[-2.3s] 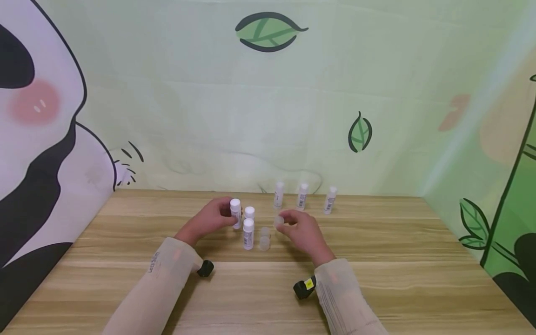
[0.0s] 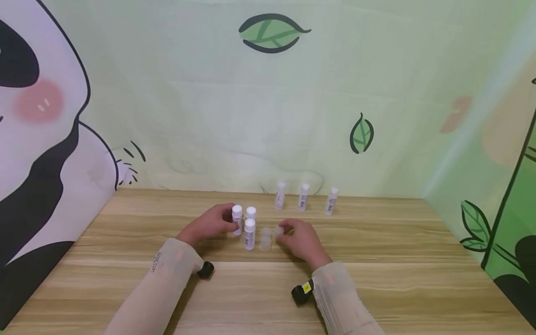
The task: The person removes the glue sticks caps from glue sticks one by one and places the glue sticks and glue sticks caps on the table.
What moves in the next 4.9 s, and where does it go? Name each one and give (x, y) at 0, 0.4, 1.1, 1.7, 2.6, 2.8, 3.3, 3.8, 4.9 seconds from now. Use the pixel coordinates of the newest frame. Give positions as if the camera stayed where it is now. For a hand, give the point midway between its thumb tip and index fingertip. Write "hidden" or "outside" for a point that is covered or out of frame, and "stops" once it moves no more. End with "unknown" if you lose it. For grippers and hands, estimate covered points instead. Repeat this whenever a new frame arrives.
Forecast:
right hand: (274, 226) (277, 216) (280, 204) (277, 198) (278, 188) (277, 188) (275, 186) (276, 186) (276, 181)

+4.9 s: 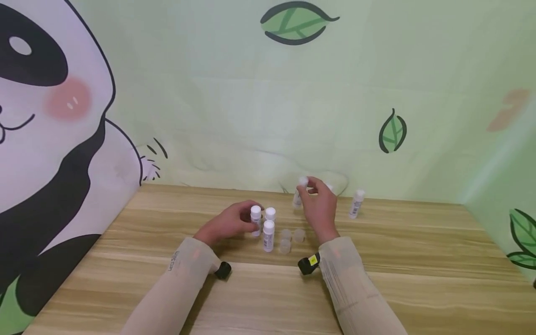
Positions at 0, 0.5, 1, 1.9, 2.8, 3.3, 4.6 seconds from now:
white glue stick: (300, 194) (297, 191) (295, 189) (290, 188) (278, 192) (274, 196) (273, 198)
translucent glue stick cap: (302, 181) (299, 179) (297, 176) (293, 174) (281, 177) (275, 181) (275, 183)
left hand: (259, 215) (260, 205) (260, 201) (261, 196) (269, 194) (273, 194) (275, 196)
right hand: (296, 181) (292, 178) (291, 176) (287, 173) (276, 176) (271, 180) (270, 182)

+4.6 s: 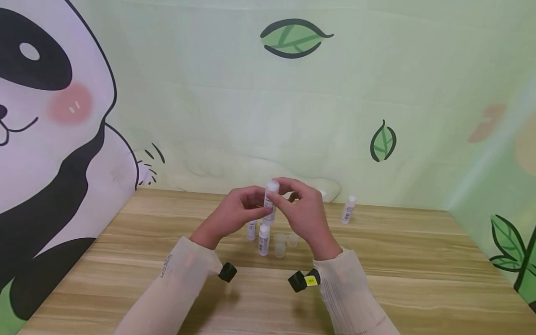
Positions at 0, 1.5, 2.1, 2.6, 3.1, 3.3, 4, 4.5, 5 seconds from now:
white glue stick: (271, 202) (267, 207) (262, 203) (253, 193) (251, 191) (250, 192) (249, 196) (250, 200) (250, 203)
translucent glue stick cap: (272, 187) (280, 182) (283, 180) (286, 181) (288, 187) (289, 189) (289, 204) (293, 213) (295, 224)
left hand: (271, 200) (268, 204) (262, 200) (256, 190) (252, 187) (251, 188) (250, 193) (251, 198) (251, 203)
right hand: (267, 186) (272, 181) (276, 179) (279, 181) (282, 186) (283, 187) (284, 201) (288, 210) (290, 219)

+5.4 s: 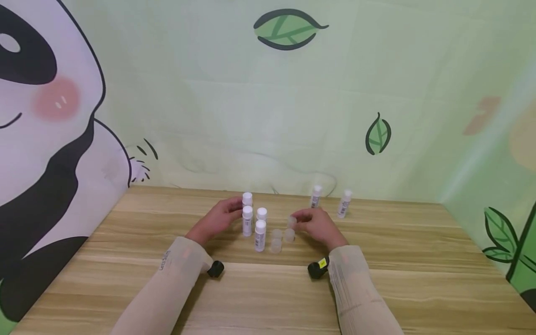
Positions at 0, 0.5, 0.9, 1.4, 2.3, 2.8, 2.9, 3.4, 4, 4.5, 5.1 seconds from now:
right hand: (287, 217) (287, 218) (287, 219) (287, 219) (289, 216) (297, 203) (298, 202) (306, 196) (311, 192) stops

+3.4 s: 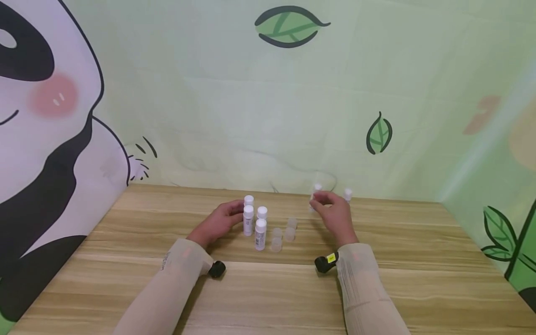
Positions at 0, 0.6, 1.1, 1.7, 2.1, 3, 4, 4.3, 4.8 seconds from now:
white glue stick with translucent cap: (315, 196) (315, 196) (315, 196) (315, 196) (315, 196) (315, 196) (312, 193) (311, 191) (307, 188)
right hand: (306, 195) (311, 191) (313, 190) (313, 188) (313, 187) (311, 186) (308, 181) (306, 179) (303, 175)

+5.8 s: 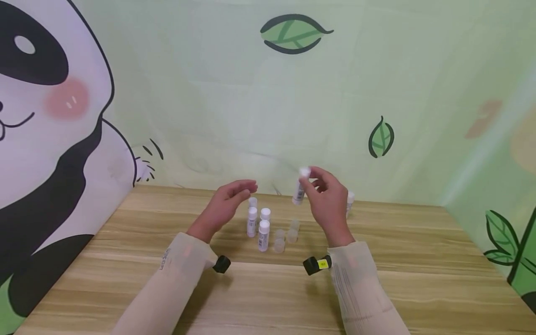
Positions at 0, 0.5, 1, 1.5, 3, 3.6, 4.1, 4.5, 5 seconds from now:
white glue stick with translucent cap: (301, 186) (296, 187) (291, 190) (284, 193) (275, 198) stops
left hand: (251, 186) (258, 188) (264, 190) (268, 192) (276, 196) stops
right hand: (298, 173) (293, 174) (287, 176) (281, 179) (273, 183) stops

